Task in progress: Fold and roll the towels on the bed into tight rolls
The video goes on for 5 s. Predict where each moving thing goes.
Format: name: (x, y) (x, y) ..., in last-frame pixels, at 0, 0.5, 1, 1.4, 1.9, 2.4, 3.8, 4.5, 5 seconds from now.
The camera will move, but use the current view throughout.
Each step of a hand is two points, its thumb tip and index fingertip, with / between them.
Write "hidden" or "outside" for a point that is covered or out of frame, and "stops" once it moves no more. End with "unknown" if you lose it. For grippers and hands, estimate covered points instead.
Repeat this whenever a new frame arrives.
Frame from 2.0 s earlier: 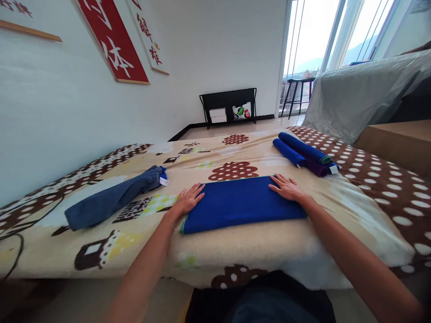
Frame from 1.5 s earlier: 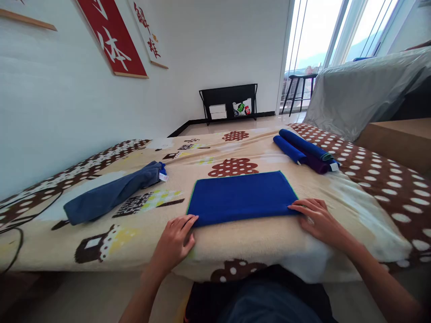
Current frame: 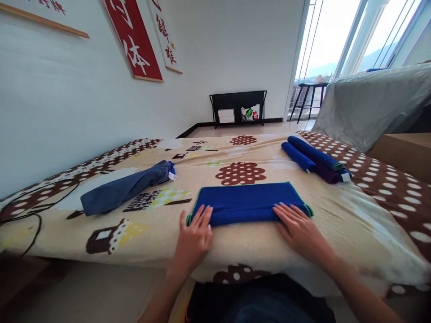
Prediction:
left hand: (212, 228)/(220, 208) (219, 213)/(220, 203) (223, 203)/(226, 193) (211, 197)/(213, 189) (195, 229)/(206, 217) (194, 220)/(201, 220) (243, 222)/(246, 211) (191, 229)/(198, 219) (203, 207)/(209, 202)
right hand: (275, 225)/(265, 210) (264, 218)/(259, 205) (255, 207)/(248, 200) (275, 194)/(273, 185) (304, 220)/(292, 211) (298, 211)/(295, 216) (260, 223)/(256, 210) (310, 222)/(297, 211) (290, 202)/(284, 199)

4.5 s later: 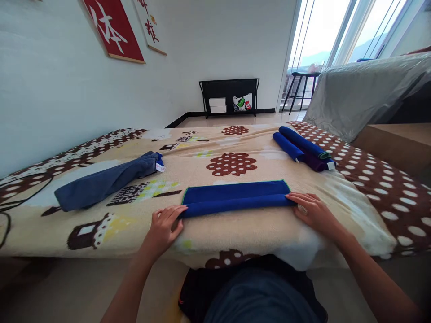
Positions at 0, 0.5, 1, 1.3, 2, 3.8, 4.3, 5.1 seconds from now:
blue towel with green trim: (236, 197) (236, 192) (236, 191) (236, 188) (237, 197) (268, 122) (270, 115) (282, 103)
left hand: (181, 220)/(189, 210) (193, 198)/(199, 193) (202, 205)/(208, 191) (199, 197)/(204, 190) (229, 206)/(233, 191) (266, 222)/(260, 213) (261, 215)/(256, 206) (237, 199)/(238, 180)
right hand: (296, 207)/(285, 198) (279, 190)/(274, 188) (277, 197)/(266, 186) (277, 189)/(270, 183) (250, 203)/(241, 190) unknown

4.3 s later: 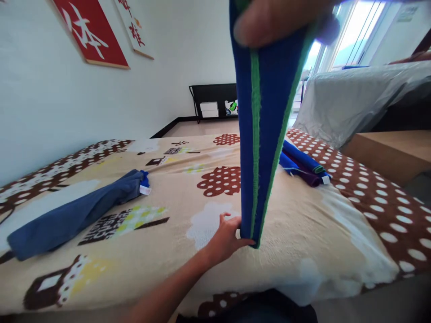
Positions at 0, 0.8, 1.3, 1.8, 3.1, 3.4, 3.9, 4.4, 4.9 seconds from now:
blue towel with green trim: (264, 135) (275, 124) (269, 152) (269, 157) stops
gray-blue towel with lettering: (79, 214) (79, 214) (79, 214) (77, 221) (231, 217) (228, 212) (215, 217) (220, 233) (227, 226)
left hand: (258, 251)/(253, 239) (231, 229)/(232, 204) (141, 197)/(137, 191) (116, 197)/(116, 193) (216, 208)/(217, 200) (229, 233)/(222, 235) (145, 186)/(148, 192) (77, 196)/(80, 204) (122, 186)/(123, 189)

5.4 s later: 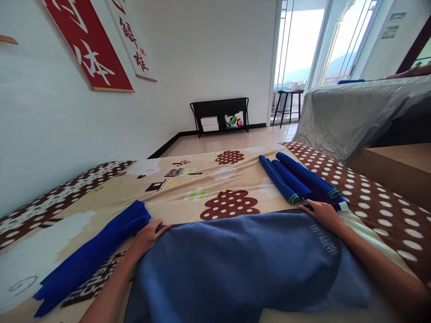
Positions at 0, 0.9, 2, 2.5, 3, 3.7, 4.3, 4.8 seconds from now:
gray-blue towel with lettering: (242, 265) (242, 263) (241, 259) (242, 267) (248, 283) (245, 268) stops
plain royal blue towel: (94, 254) (94, 254) (94, 254) (94, 254) (94, 254) (100, 235) (84, 252) (84, 252)
left hand: (170, 225)/(164, 229) (142, 243)/(136, 244) outside outside (122, 286)/(126, 269) (135, 220)/(136, 220) (162, 225)/(160, 227) (184, 223)/(189, 214)
right hand: (301, 207)/(307, 208) (322, 210)/(328, 208) unknown

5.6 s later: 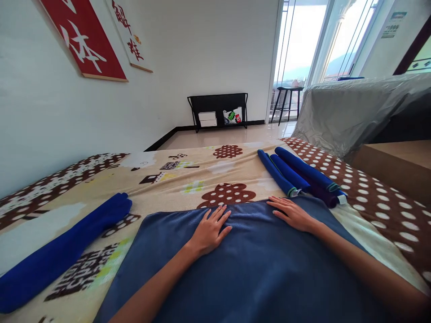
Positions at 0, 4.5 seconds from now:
left hand: (231, 228)/(233, 212) (163, 223)/(166, 208)
right hand: (273, 214)/(265, 204) (263, 299)/(245, 278)

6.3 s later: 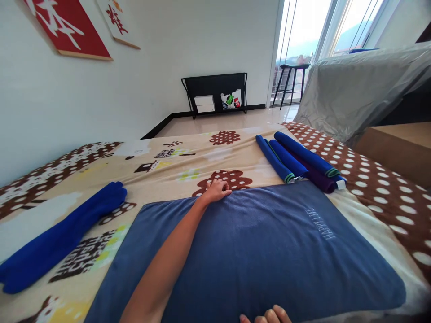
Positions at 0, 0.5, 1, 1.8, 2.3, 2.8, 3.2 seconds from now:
gray-blue towel with lettering: (242, 251) (239, 251) (240, 212) (209, 151) (226, 229) (231, 248) (231, 255)
left hand: (230, 192)/(227, 193) (230, 180)/(225, 183) (80, 79)/(74, 94) (90, 89)/(86, 90) (153, 291)/(159, 283) (156, 322)/(156, 303) outside

